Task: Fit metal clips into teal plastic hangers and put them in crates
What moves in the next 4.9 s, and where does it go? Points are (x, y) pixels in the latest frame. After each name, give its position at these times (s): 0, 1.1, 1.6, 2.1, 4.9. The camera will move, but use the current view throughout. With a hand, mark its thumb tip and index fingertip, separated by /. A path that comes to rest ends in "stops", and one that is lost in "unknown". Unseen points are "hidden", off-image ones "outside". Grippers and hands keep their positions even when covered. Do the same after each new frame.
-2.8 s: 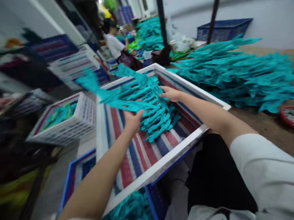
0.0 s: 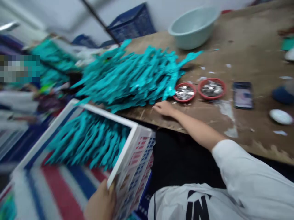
teal plastic hanger: hidden (107, 166) (106, 167) outside hidden
right hand: (154, 107)/(158, 112) (116, 135)/(115, 135) (125, 144)/(125, 143) (72, 206)/(70, 167) (116, 62)/(120, 55)

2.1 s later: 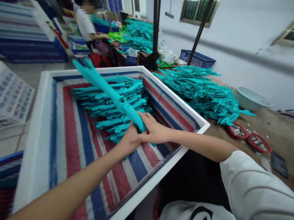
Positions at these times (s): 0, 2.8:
left hand: (153, 125)/(147, 113) (140, 165)/(148, 154)
right hand: (126, 149)/(128, 112) (213, 81)/(215, 79)

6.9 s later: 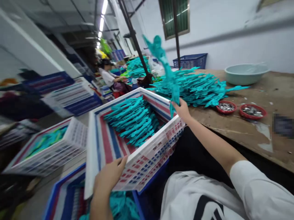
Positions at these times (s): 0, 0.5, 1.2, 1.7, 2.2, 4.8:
white crate with striped liner: (136, 141) (131, 141) (127, 127) stops
left hand: (123, 156)/(124, 162) (124, 160)/(124, 163) (143, 158)/(154, 151) (170, 152)/(165, 139) (175, 147)/(168, 141) (128, 130)/(124, 124)

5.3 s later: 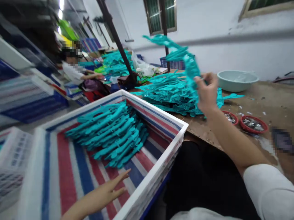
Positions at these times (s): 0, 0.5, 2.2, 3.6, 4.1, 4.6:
left hand: (129, 183)/(132, 168) (137, 197)/(145, 178) (103, 152)/(92, 145) unknown

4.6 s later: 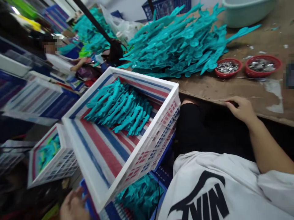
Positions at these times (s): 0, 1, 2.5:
white crate with striped liner: (124, 131) (122, 119) (123, 122)
left hand: (86, 182)/(81, 167) (136, 146)/(137, 143) (202, 119)/(199, 116)
right hand: (225, 104)/(224, 105) (218, 105)/(218, 100) (194, 128)/(199, 131)

